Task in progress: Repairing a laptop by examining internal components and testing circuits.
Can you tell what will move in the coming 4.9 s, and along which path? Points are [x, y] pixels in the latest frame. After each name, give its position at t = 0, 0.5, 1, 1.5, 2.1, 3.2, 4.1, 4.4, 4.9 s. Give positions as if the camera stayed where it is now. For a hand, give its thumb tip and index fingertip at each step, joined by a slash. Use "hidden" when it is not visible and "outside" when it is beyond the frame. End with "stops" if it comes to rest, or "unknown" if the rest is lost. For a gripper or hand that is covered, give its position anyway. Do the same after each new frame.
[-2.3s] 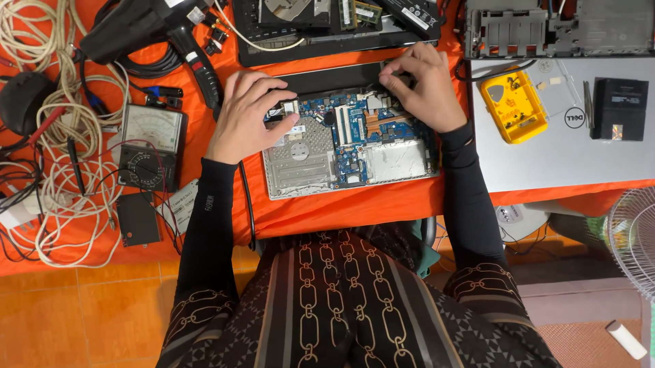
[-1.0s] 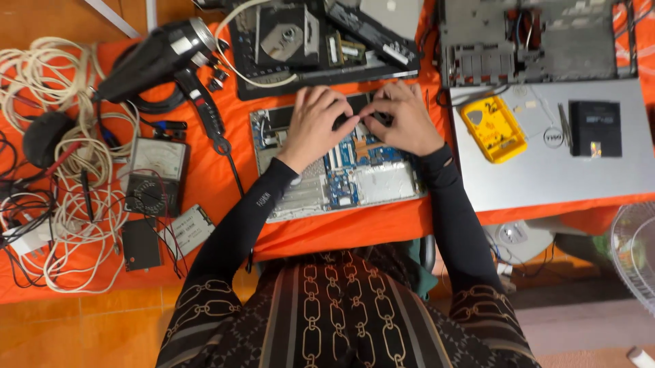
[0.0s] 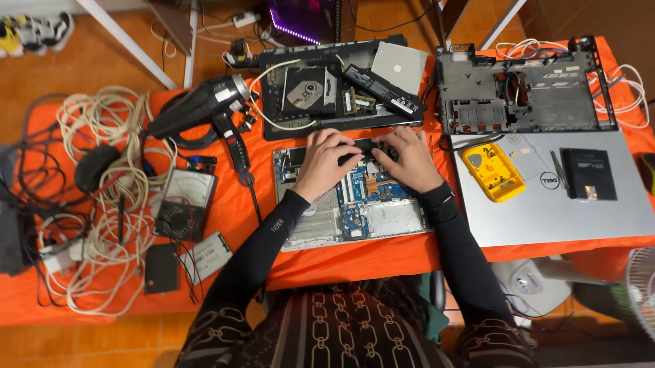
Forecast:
left hand: [360, 159]/[357, 153] [360, 161]/[358, 149] [358, 162]/[356, 155] [358, 161]/[362, 153] [359, 162]/[363, 150] [362, 167]/[365, 149] [364, 169]/[373, 158] stops
right hand: [375, 155]/[376, 146] [374, 155]/[377, 150] [373, 154]/[377, 150] [374, 155]/[377, 150] [374, 166]/[376, 159] [371, 162]/[377, 159] [396, 144]/[395, 141] [393, 172]/[395, 166] [395, 171]/[398, 167]

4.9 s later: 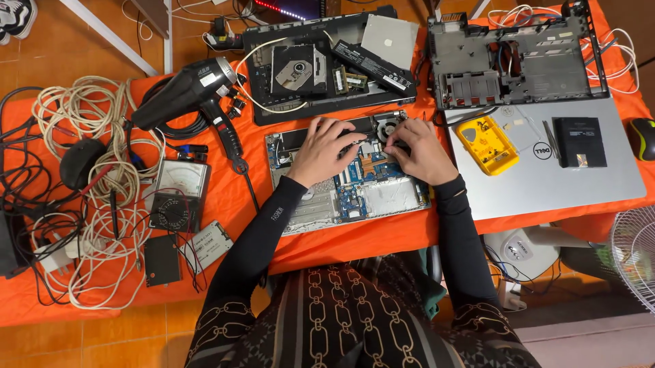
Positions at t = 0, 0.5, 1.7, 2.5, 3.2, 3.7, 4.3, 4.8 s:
left hand: [355, 149]/[362, 138] [355, 149]/[362, 138] [348, 137]/[347, 114] [305, 164]/[298, 139] [308, 161]/[303, 140] [303, 155]/[299, 138] [79, 171]/[63, 173] [97, 195]/[90, 194]
right hand: [388, 151]/[391, 147] [394, 149]/[392, 147] [390, 145]/[387, 136] [370, 137]/[372, 127] [367, 135]/[361, 135] [357, 140]/[354, 136] [353, 147]/[367, 136] [361, 141]/[365, 130]

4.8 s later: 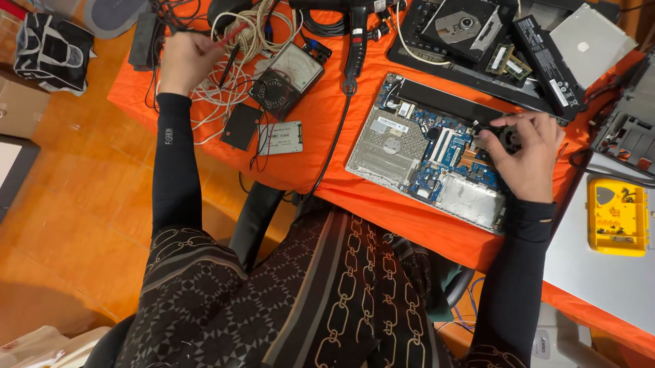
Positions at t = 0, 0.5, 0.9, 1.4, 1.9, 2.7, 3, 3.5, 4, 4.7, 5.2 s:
red multimeter probe: [227, 38] [200, 34] [386, 45] [507, 126] [523, 140] [545, 133] [530, 140] [524, 145] [524, 145] [516, 139] [515, 139]
black multimeter probe: [228, 65] hidden hidden hidden [492, 125] [465, 100] [469, 108] [471, 110] stops
left hand: [219, 50]/[214, 46] [181, 55]/[179, 49] [347, 57]/[355, 45] [508, 134]/[511, 120] [479, 132]/[509, 119] [488, 104]/[489, 101] [488, 116]/[487, 114] [487, 118]/[489, 116] [487, 121]/[486, 116] [485, 128]/[484, 122] [481, 127]/[480, 122]
right hand: [482, 140]/[495, 131] [520, 126]/[527, 120] [535, 120]/[558, 103] [508, 131]/[524, 118] [514, 134]/[523, 123] [546, 132]/[531, 130] [535, 138]/[521, 142] [529, 139]/[512, 146] [529, 138]/[516, 148] [521, 135]/[510, 143] [518, 130]/[508, 141]

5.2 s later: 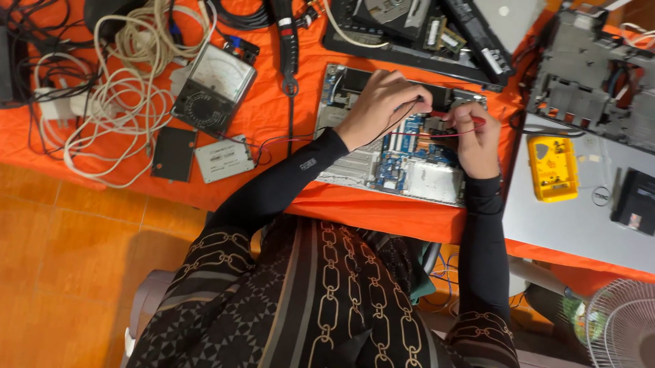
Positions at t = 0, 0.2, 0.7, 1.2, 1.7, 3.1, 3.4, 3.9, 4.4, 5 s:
red multimeter probe: [458, 118] [459, 118] [460, 118] [455, 117] [461, 120] [441, 156] [438, 154] [435, 152] [438, 149] [455, 155]
black multimeter probe: [418, 97] [418, 98] [422, 105] [415, 105] [424, 109] [429, 119] stops
left hand: [427, 111]/[426, 106] [428, 112]/[428, 106] [425, 112]/[429, 106] [419, 113]/[423, 107] [430, 118]/[432, 110] [438, 130]/[442, 123] stops
right hand: [460, 108]/[451, 119] [460, 110]/[451, 119] [461, 111]/[452, 122] [456, 110]/[447, 120] [463, 111]/[454, 121] [430, 170]/[430, 164] [426, 167]/[428, 164] [425, 166]/[425, 161] [428, 166]/[428, 160] [447, 166]/[444, 165]

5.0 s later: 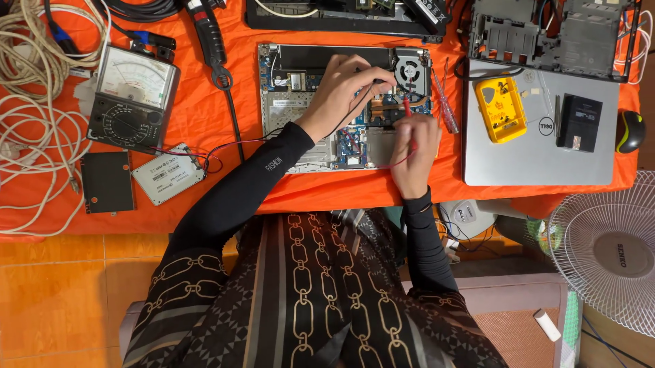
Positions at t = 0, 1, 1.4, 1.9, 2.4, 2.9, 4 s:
red multimeter probe: [408, 112] [415, 113] [412, 113] [411, 118] [419, 116] [401, 53] [387, 75]
black multimeter probe: [377, 80] [380, 87] [378, 90] [377, 92] [324, 37] [304, 54] [319, 66]
left hand: [386, 90]/[392, 81] [386, 99]/[394, 92] [383, 100]/[392, 93] [385, 106]/[392, 96] [336, 45]/[340, 41] [306, 48]/[304, 45] [330, 71]/[329, 68]
right hand: [402, 125]/[399, 124] [418, 114]/[408, 116] [416, 114]/[407, 117] [411, 115]/[403, 118] [416, 118]/[411, 113] [392, 60]/[395, 52] [377, 63]/[367, 83]

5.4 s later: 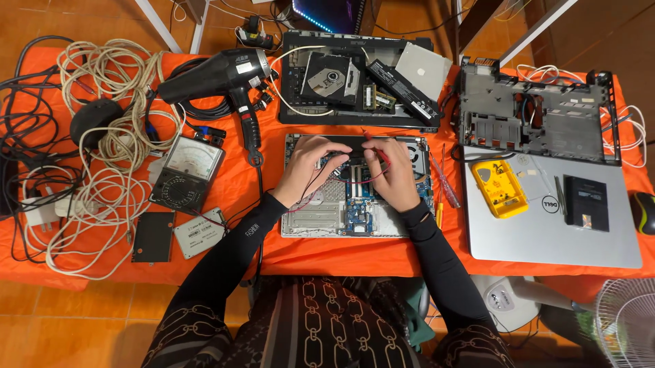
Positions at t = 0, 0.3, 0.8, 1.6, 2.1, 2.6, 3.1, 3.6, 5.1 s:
red multimeter probe: [379, 152] [368, 155] [366, 158] [370, 160] [371, 159] [373, 155] [400, 148] [388, 193] [375, 198]
black multimeter probe: [336, 151] [338, 155] [340, 159] [341, 160] [341, 158] [339, 156] [342, 152] [352, 158] [360, 164]
left hand: [345, 161]/[347, 150] [347, 164]/[347, 154] [352, 168]/[349, 158] [353, 169]/[347, 160] [353, 168]/[348, 159] [351, 168]/[346, 159] [353, 159]/[353, 152] [362, 164]/[361, 164] [369, 174]/[362, 167]
right hand: [367, 153]/[367, 148] [356, 163]/[359, 150] [355, 165]/[357, 154] [359, 166]/[361, 158] [359, 166]/[362, 158] [359, 166]/[365, 154] [397, 154]/[392, 148] [386, 194]/[381, 188] [374, 201]/[369, 201]

